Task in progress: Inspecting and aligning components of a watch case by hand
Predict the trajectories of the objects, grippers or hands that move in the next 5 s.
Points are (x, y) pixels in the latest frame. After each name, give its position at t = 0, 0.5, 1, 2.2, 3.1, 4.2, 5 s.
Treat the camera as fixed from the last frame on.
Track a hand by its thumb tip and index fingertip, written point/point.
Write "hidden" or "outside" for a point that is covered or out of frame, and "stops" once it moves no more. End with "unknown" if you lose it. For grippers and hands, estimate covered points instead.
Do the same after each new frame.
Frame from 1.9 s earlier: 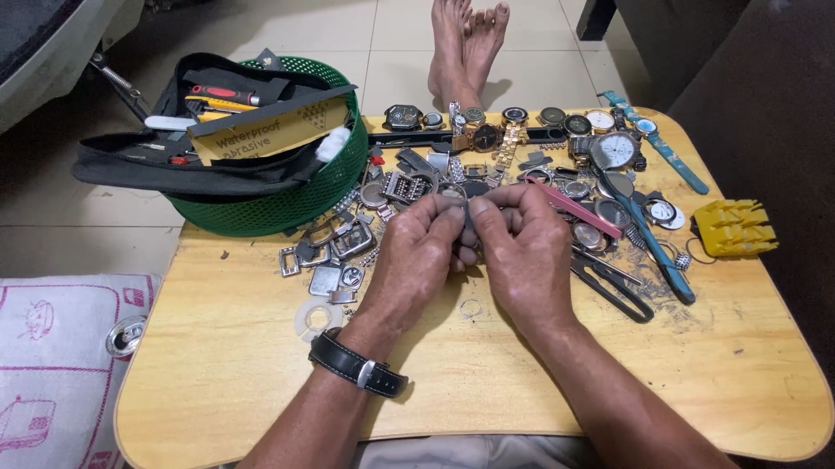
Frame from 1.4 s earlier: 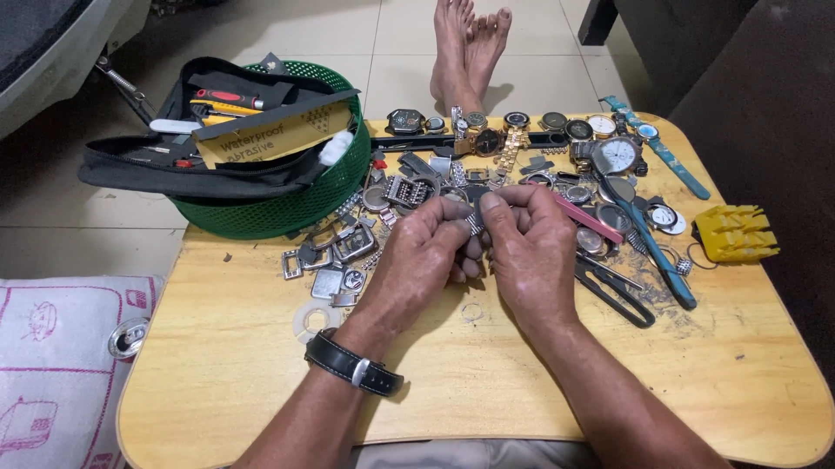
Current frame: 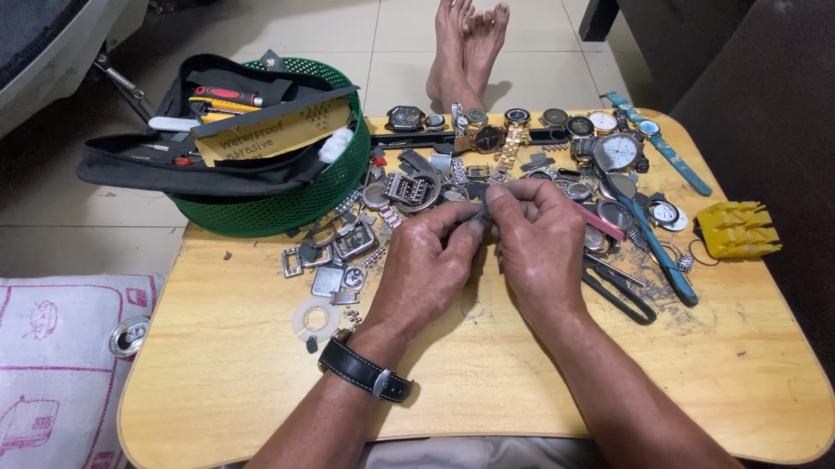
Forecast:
small gray sandpaper piece: (488, 203) (490, 201) (486, 211) (481, 213) (476, 216) (475, 213) (482, 216)
left hand: (470, 232)/(493, 219) (470, 231)/(490, 213) (473, 231)/(496, 214) (470, 231)/(487, 230) (463, 223)/(479, 224) (465, 224)/(483, 229) (465, 229)/(476, 224)
right hand: (498, 194)/(502, 192) (500, 190)/(500, 192) (500, 192)/(505, 185) (491, 199)/(500, 181) (487, 209)/(496, 178) (486, 204)/(500, 179) (497, 205)/(489, 189)

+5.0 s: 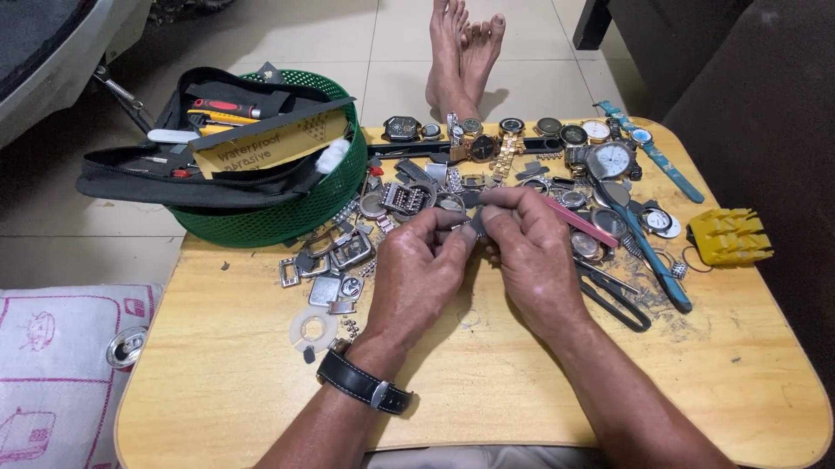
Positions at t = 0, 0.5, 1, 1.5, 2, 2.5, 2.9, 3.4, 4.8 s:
silver metal link watch band: (472, 228) (472, 228) (467, 232) (470, 235) (470, 232) (494, 218) (489, 230) (493, 220) (491, 217)
small gray sandpaper piece: (479, 223) (475, 222) (478, 227) (466, 231) (466, 229) (472, 224) (493, 208) (474, 228) (472, 225)
left hand: (462, 236)/(473, 230) (461, 235)/(476, 236) (473, 246)/(478, 234) (469, 238)/(480, 244) (459, 232)/(474, 234) (466, 242)/(479, 245) (468, 244)/(478, 252) stops
right hand: (494, 212)/(486, 196) (476, 213)/(482, 197) (482, 211)/(494, 190) (469, 223)/(473, 209) (475, 219)/(489, 201) (474, 216)/(500, 184) (498, 201)/(509, 188) (473, 219)/(493, 195) (478, 218)/(498, 187)

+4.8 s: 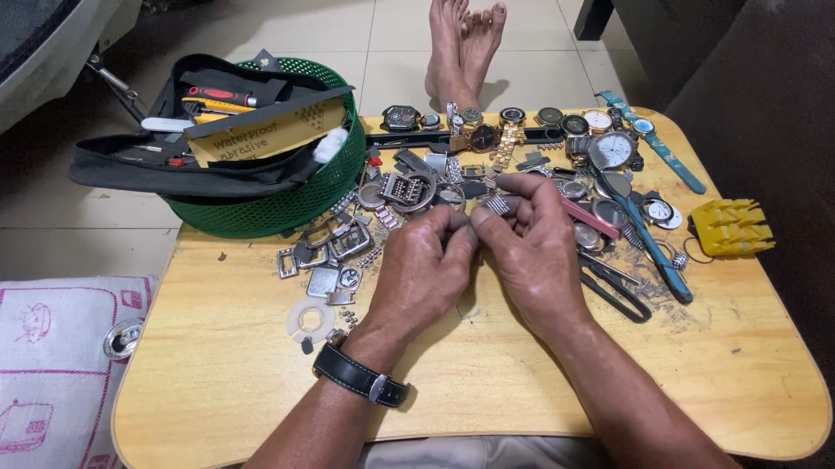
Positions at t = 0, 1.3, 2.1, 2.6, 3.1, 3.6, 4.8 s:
silver metal link watch band: (492, 210) (484, 206) (480, 221) (482, 227) (488, 228) (487, 230) (467, 229)
small gray sandpaper piece: (472, 218) (471, 213) (481, 216) (484, 214) (487, 203) (485, 210) (477, 232)
left hand: (472, 237)/(483, 245) (465, 225)/(484, 237) (466, 229)/(483, 240) (470, 233)/(486, 249) (471, 237)/(481, 249) (469, 241)/(477, 252) (451, 215)/(465, 225)
right hand: (478, 211)/(499, 180) (481, 201)/(500, 181) (489, 197)/(505, 177) (487, 195)/(507, 178) (495, 190)/(508, 184) (495, 197)/(506, 185) (478, 215)/(484, 196)

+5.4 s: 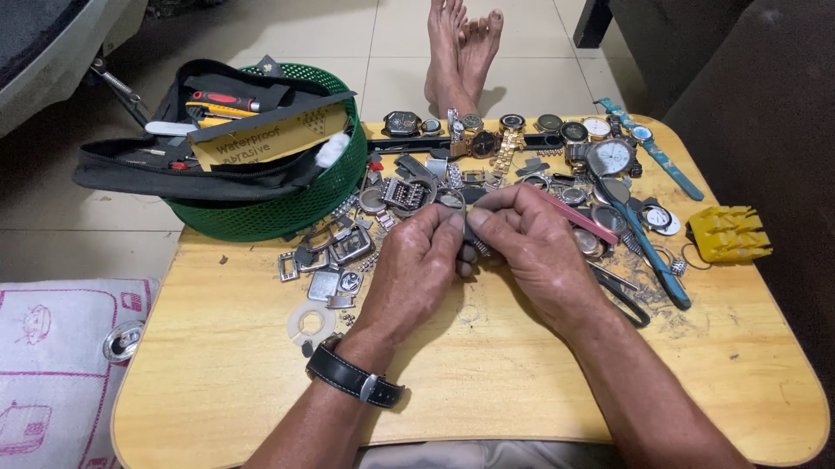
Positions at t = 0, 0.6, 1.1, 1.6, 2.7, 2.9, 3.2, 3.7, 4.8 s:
silver metal link watch band: (475, 241) (469, 229) (470, 229) (471, 230) (475, 228) (466, 229) stops
left hand: (455, 222)/(473, 242) (455, 226)/(470, 245) (459, 227)/(468, 253) (458, 227)/(475, 249) (459, 230)/(478, 229) (455, 236)/(474, 236) (460, 235)/(482, 227) (455, 247)/(481, 234) (453, 230)/(475, 230)
right hand: (470, 214)/(476, 203) (473, 217)/(475, 199) (472, 216)/(482, 203) (469, 211)/(474, 198) (489, 204)/(492, 198) (472, 213)/(482, 204) (464, 216)/(474, 206) (476, 207)/(483, 204) (482, 209)/(481, 209)

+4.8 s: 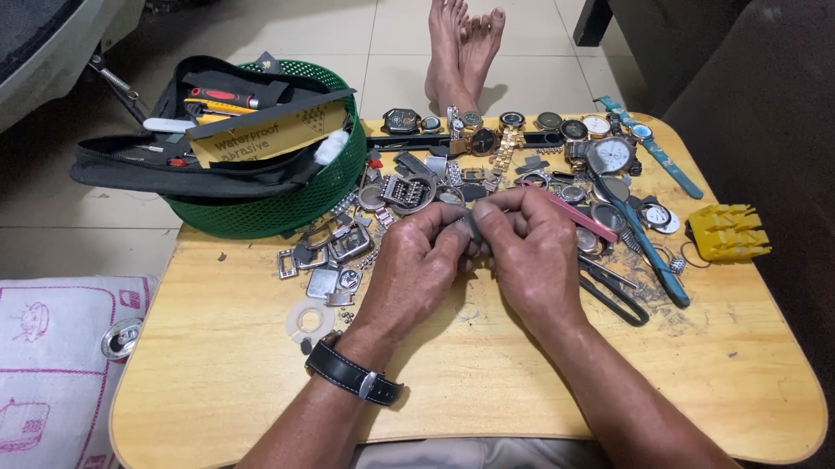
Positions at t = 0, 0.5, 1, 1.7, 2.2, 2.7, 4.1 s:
left hand: (455, 229)/(477, 228) (457, 231)/(481, 230) (461, 229)/(486, 230) (468, 243)/(484, 234) stops
right hand: (484, 207)/(483, 207) (486, 205)/(484, 205) (485, 203)/(483, 206) (493, 201)/(500, 193) (482, 210)/(484, 202) (491, 206)/(497, 190) (489, 205)/(498, 194)

